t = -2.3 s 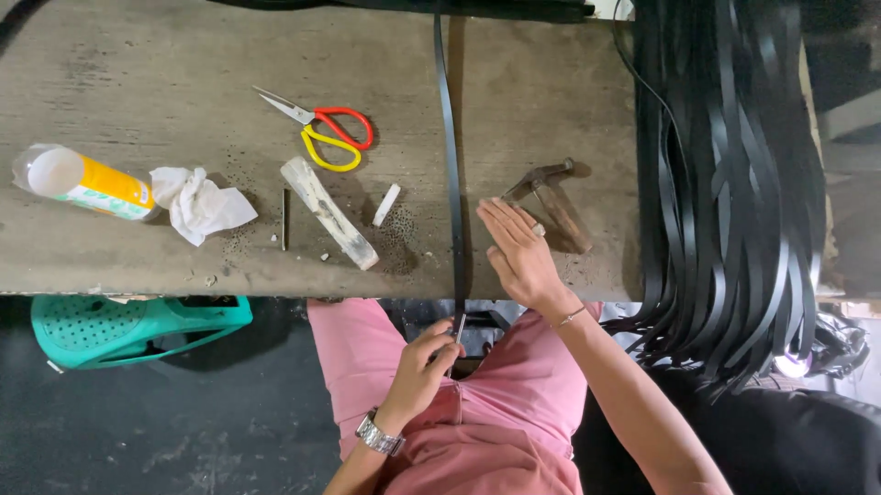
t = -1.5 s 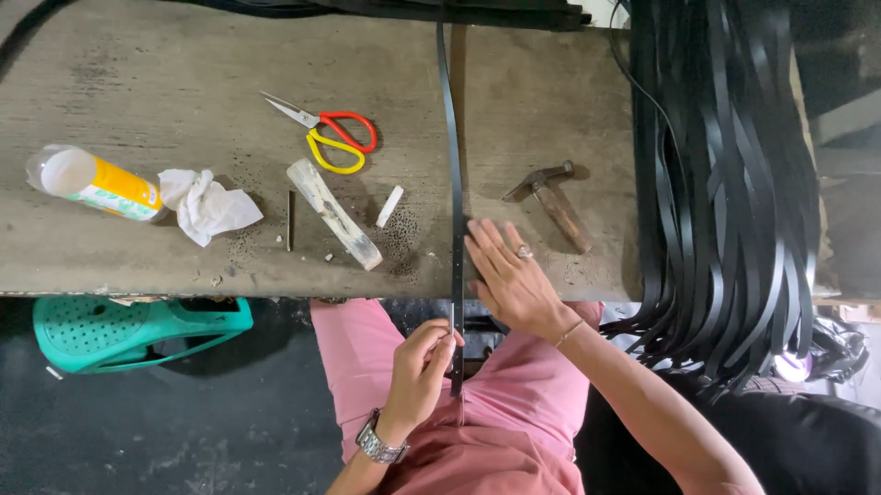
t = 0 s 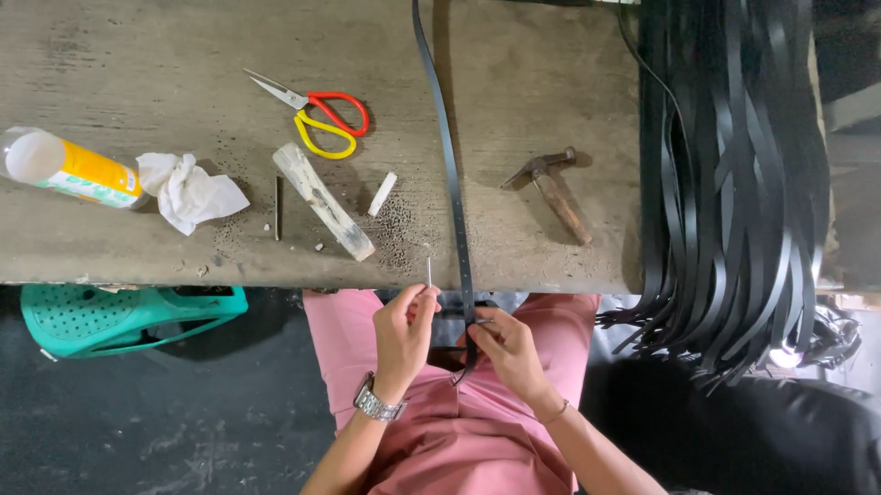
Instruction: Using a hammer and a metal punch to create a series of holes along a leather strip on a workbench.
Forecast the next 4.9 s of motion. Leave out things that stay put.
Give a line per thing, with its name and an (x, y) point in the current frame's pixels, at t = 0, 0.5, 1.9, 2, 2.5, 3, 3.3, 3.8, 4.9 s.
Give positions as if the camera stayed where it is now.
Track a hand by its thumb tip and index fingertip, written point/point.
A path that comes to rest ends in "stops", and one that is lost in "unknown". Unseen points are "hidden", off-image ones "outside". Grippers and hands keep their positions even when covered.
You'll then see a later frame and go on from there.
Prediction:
black leather strip: (445, 131) (447, 134) (649, 130) (599, 46) outside outside hidden hidden hidden
thin metal punch: (428, 274) (424, 255) stops
left hand: (429, 292)/(439, 296) (424, 275)/(419, 271) (469, 36)/(472, 38) outside outside (454, 4)/outside (515, 90)/(530, 79) (644, 298)/(666, 284) (652, 296)/(676, 291)
right hand: (471, 330)/(464, 318) (478, 321)/(469, 310) (810, 313)/(790, 297) (770, 228)/(752, 214) outside (511, 6)/outside (536, 143)/(535, 149) (689, 289)/(709, 279) (701, 295)/(718, 293)

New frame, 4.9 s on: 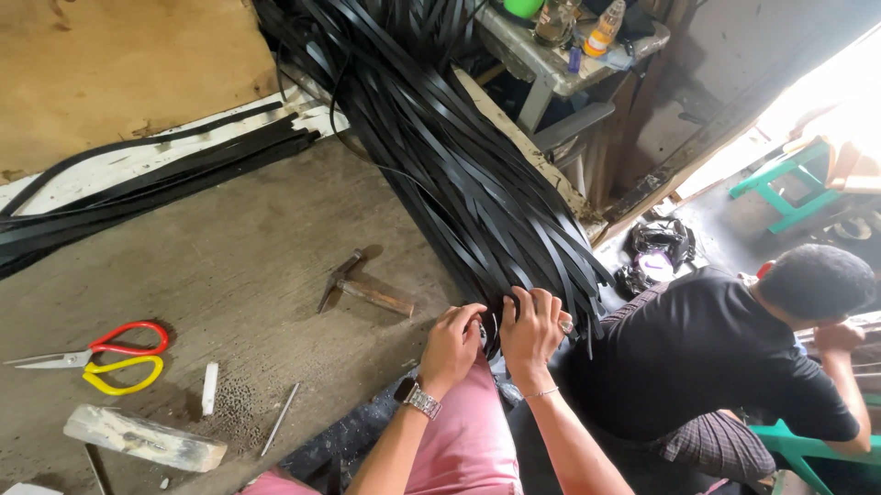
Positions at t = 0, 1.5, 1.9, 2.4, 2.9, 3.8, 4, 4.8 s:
black leather strip: hidden (237, 171) (237, 132) (128, 209) (135, 213) (146, 219) stops
thin metal punch: (279, 419) (279, 419) (279, 419) (279, 419) (279, 419) (290, 397) (290, 393) (277, 376)
left hand: (474, 323)/(486, 309) (340, 416)/(353, 398) (339, 409)/(346, 392) (333, 407)/(331, 389) (336, 420)/(321, 405) (289, 414)/(285, 418) (293, 413)/(286, 419) (275, 375)/(284, 372)
right hand: (508, 297)/(516, 290) (289, 196)/(300, 172) (287, 156)/(288, 124) (257, 244)/(251, 219) (314, 392)/(301, 363) (317, 420)/(300, 367) (313, 417)/(296, 364) (313, 419)/(291, 355)

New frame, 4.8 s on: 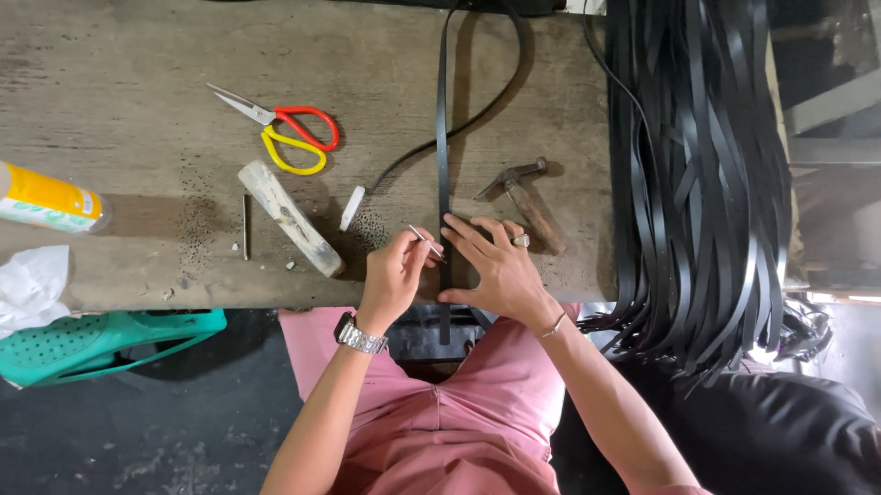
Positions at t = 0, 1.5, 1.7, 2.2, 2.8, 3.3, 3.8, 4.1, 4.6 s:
black leather strip: (452, 7) (438, 3) (411, 11) (385, 47) stops
thin metal punch: (425, 242) (418, 260) (432, 277) (353, 199) (405, 303) (448, 315) (455, 308) (446, 291) (419, 308)
small white stick: (352, 208) (352, 208) (352, 208) (347, 213) (386, 311) (406, 315) (409, 318) (414, 322) (396, 299)
left hand: (425, 240)/(431, 241) (424, 256)/(429, 251) (435, 298)/(441, 291) (347, 347)/(353, 334) (374, 315)/(388, 298) (393, 311)/(409, 304) (398, 330)/(408, 309) (399, 340)/(408, 318) (398, 315)/(395, 305)
right hand: (433, 298)/(444, 230) (454, 267)/(463, 240) (446, 279)/(426, 289) (337, 203)/(373, 223) (376, 310)/(382, 325) (433, 325)/(422, 319) (442, 316)/(428, 319) (432, 301)/(422, 302) (427, 324)/(418, 297)

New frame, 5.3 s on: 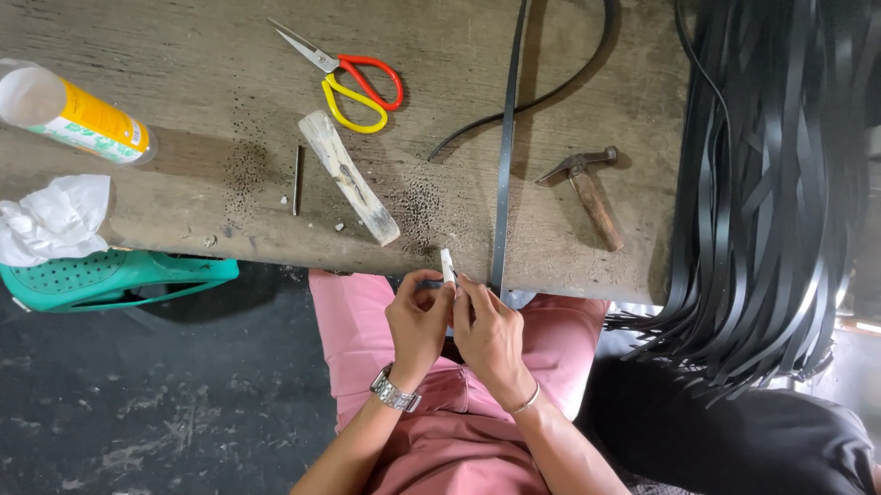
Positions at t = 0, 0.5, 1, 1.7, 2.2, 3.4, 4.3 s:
right hand: (460, 290)/(452, 283) (458, 285)/(452, 279) (465, 299)/(469, 301) (455, 300)/(453, 294) (465, 301)/(459, 281) (464, 289)/(458, 284) (469, 286)/(461, 277)

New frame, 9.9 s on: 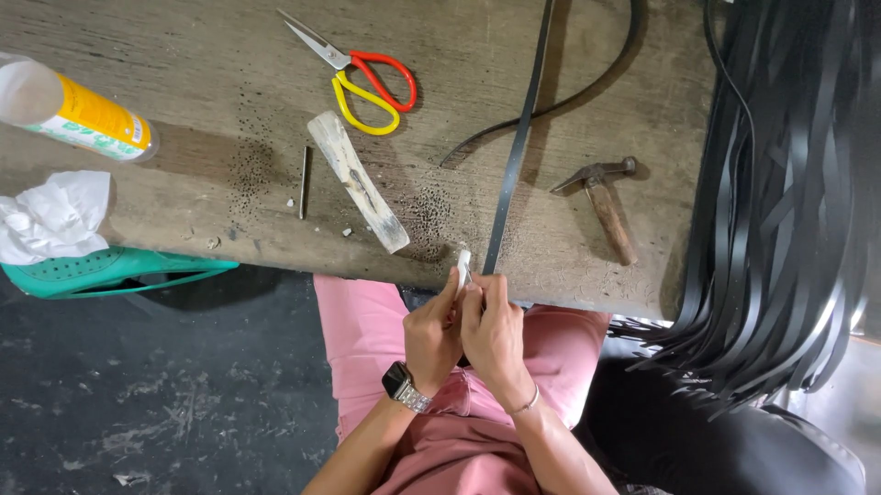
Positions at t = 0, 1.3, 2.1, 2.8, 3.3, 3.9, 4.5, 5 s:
thin metal punch: (479, 296) (481, 298) (484, 299) (481, 290) (482, 290) (481, 290) (486, 284) (519, 289)
small white stick: (463, 271) (463, 269) (463, 269) (464, 268) (464, 267) (463, 267) (464, 265) (436, 254)
left hand: (464, 297)/(455, 273) (466, 298)/(455, 277) (464, 298)/(455, 277) (468, 299)/(456, 274) (467, 299)/(456, 275) (468, 299)/(454, 276) (466, 299)/(455, 277) (430, 276)/(425, 258)
right hand: (476, 290)/(471, 283) (470, 287)/(471, 287) (474, 292)/(473, 291) (473, 289)/(473, 282) (475, 289)/(475, 285) (469, 279)/(469, 280) (478, 270)/(475, 269) (529, 289)/(517, 292)

